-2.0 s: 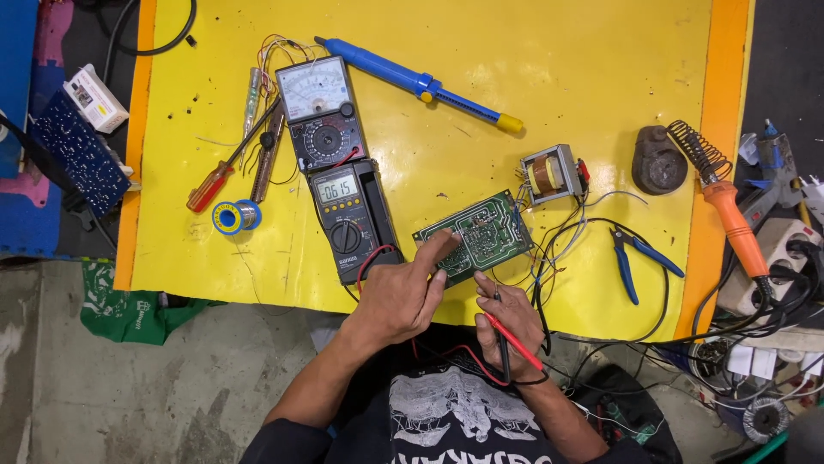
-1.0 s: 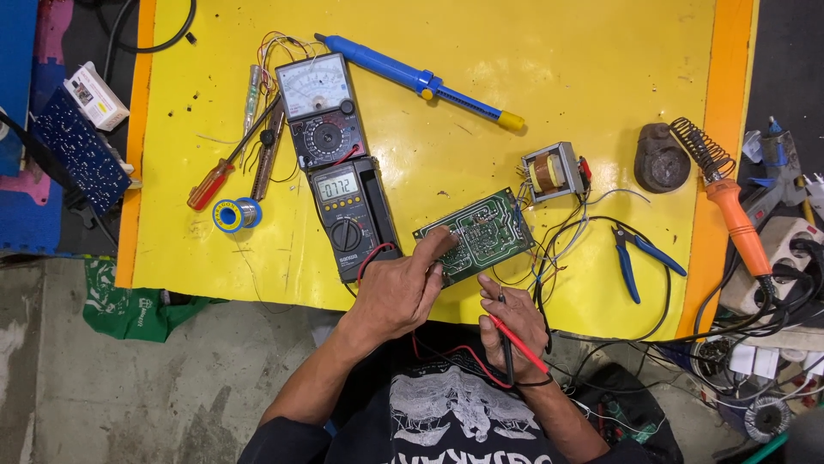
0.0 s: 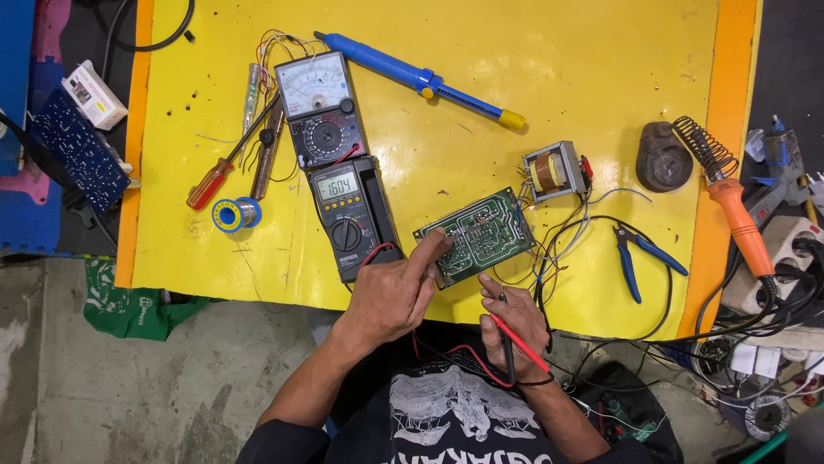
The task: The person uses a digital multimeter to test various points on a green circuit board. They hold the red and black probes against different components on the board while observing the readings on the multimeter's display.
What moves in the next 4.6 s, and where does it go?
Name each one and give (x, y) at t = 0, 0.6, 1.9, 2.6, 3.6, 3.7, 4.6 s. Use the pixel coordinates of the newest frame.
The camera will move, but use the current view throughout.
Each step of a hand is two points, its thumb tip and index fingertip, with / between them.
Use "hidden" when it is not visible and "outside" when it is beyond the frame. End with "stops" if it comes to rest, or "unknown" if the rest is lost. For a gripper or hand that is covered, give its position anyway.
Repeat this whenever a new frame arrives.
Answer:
red multimeter probe: (518, 343) (518, 345) (522, 346) (525, 332) (502, 293) (505, 290) (502, 285)
black multimeter probe: (509, 351) (509, 353) (511, 354) (514, 343) (489, 315) (492, 313) (490, 309)
left hand: (433, 273)/(447, 229) (436, 281)/(455, 237) (443, 276)/(462, 230) (428, 314)/(436, 289) (421, 309)/(422, 291) stops
right hand: (481, 317)/(480, 303) (482, 318)/(481, 304) (484, 318)/(483, 304) (488, 306)/(490, 293) (463, 272)/(465, 259) (468, 269)/(468, 256) (463, 265)/(465, 251)

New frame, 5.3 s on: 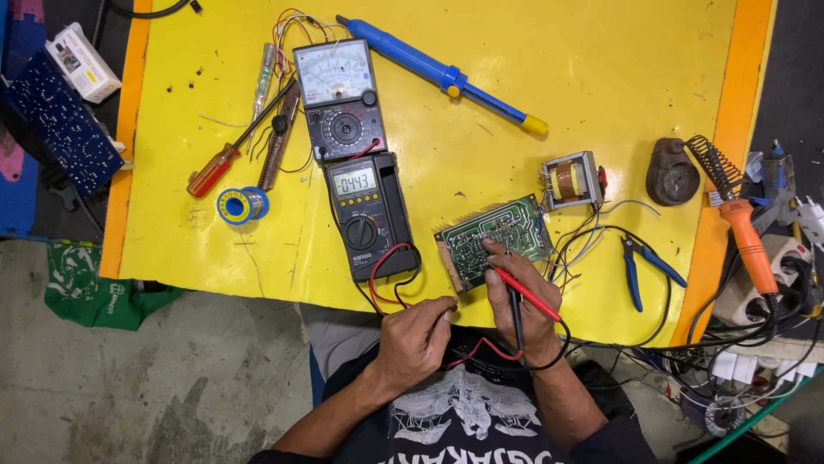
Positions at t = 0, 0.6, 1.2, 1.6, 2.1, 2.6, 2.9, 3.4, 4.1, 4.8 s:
red multimeter probe: (528, 295) (526, 300) (528, 303) (528, 303) (531, 306) (504, 368) (474, 362) (429, 349) (459, 359) (458, 358)
black multimeter probe: (516, 317) (515, 321) (517, 325) (516, 325) (519, 328) (508, 382) (505, 370) (536, 351) (526, 324) (536, 329)
left hand: (448, 313)/(453, 303) (447, 315)/(454, 304) (450, 315)/(455, 306) (450, 315)/(456, 306) (449, 315)/(454, 306) (504, 390)/(504, 343) (486, 378)/(484, 364) (436, 335)/(432, 325) (470, 352)/(463, 338) (469, 352)/(463, 340)
right hand: (488, 274)/(490, 259) (486, 278)/(489, 266) (487, 280)/(489, 270) (486, 280)/(488, 269) (491, 283)/(494, 272) (487, 386)/(479, 341) (475, 347)/(475, 331) (508, 318)/(508, 296) (505, 286)/(503, 268) (514, 289)/(513, 270)

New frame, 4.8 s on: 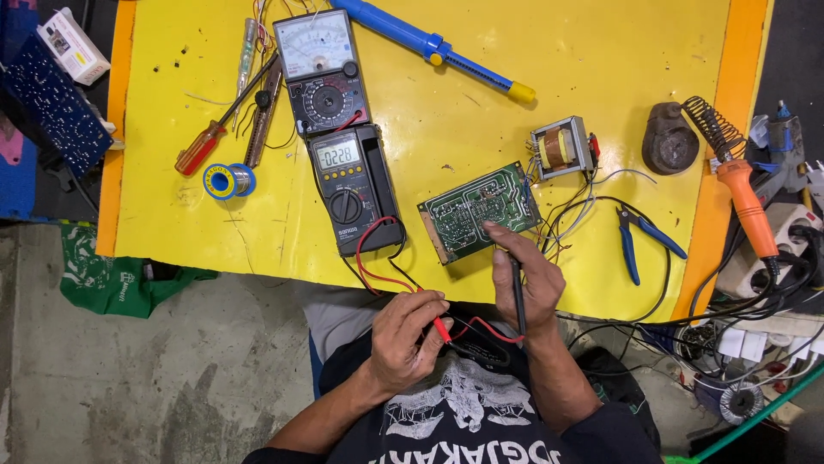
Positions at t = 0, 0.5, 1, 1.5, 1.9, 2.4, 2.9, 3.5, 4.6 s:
red multimeter probe: (439, 326) (432, 322) (435, 310) (426, 298) stops
black multimeter probe: (518, 295) (534, 313) (535, 298) (522, 289) (512, 287) stops
left hand: (450, 320)/(444, 308) (441, 308)/(439, 299) (443, 295)/(439, 287) (436, 284)/(431, 279) (432, 283)/(428, 277) (429, 284)/(427, 279) (431, 286)/(428, 280) stops
right hand: (495, 255)/(494, 236) (510, 278)/(511, 260) (512, 262)/(513, 246) (498, 254)/(500, 234) (488, 249)/(490, 228) (484, 253)/(485, 234) stops

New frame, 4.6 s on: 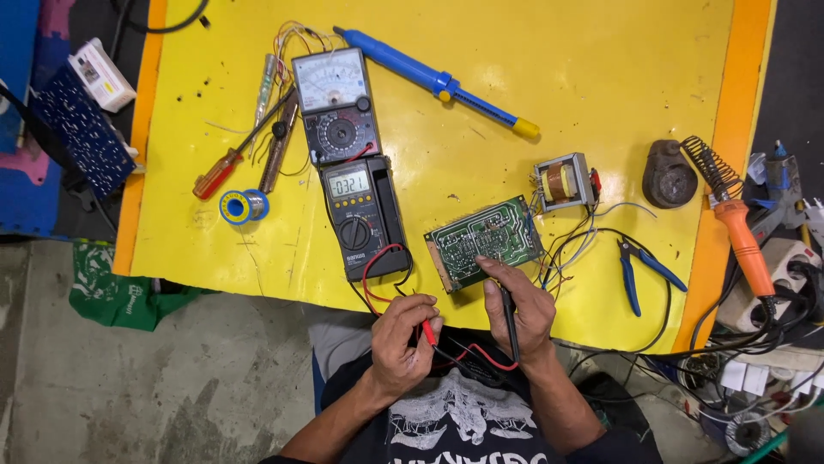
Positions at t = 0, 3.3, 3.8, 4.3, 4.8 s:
red multimeter probe: (427, 329) (494, 329) (472, 377) (351, 312) (395, 336)
black multimeter probe: (510, 322) (532, 372) (493, 400) (555, 370) (497, 350)
left hand: (437, 318)/(435, 314) outside (471, 364)/(470, 335) (366, 304)/(370, 298) (410, 324)/(415, 289)
right hand: (486, 285)/(487, 266) (512, 338)/(511, 326) (458, 376)/(469, 363) (537, 317)/(537, 324) (475, 313)/(472, 283)

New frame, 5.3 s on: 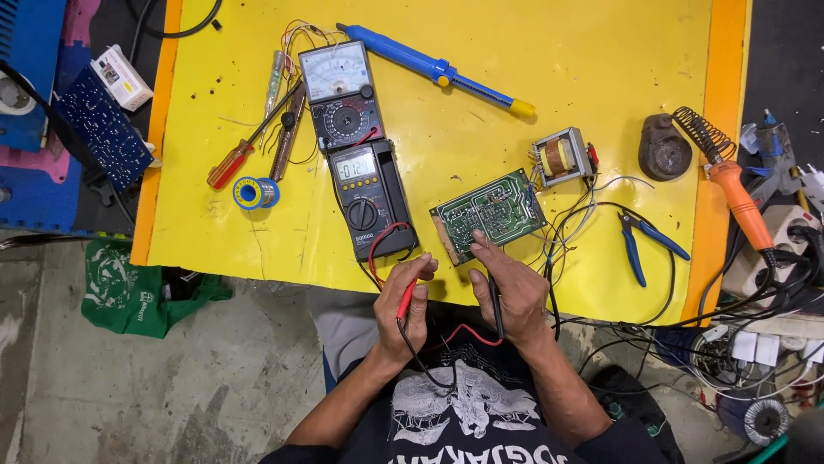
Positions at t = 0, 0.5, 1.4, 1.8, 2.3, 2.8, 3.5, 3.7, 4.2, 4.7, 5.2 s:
red multimeter probe: (406, 298) (408, 292) (414, 292) (414, 292) (417, 291) (421, 292) (424, 293) (425, 294) (424, 294) (429, 293) (431, 296)
left hand: (420, 288)/(427, 254) (423, 282)/(431, 252) (428, 282)/(439, 256) (428, 282)/(437, 258) (429, 282)/(440, 258) (436, 282)/(445, 260) (438, 285)/(449, 260) (440, 284)/(451, 260) (438, 287)/(452, 258) (442, 284)/(449, 249) (445, 289)/(454, 254)

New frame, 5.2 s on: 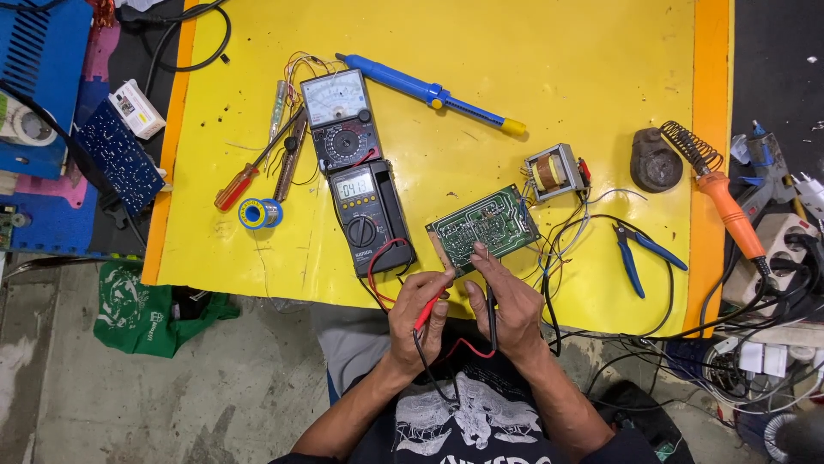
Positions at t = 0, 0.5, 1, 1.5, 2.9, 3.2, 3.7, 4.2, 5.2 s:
right hand: (467, 282)/(469, 259) (467, 281)/(469, 258) (466, 282)/(469, 259) (468, 280)/(469, 259) (471, 280)/(474, 258) (483, 278)/(488, 255) (472, 282)/(476, 259) stops

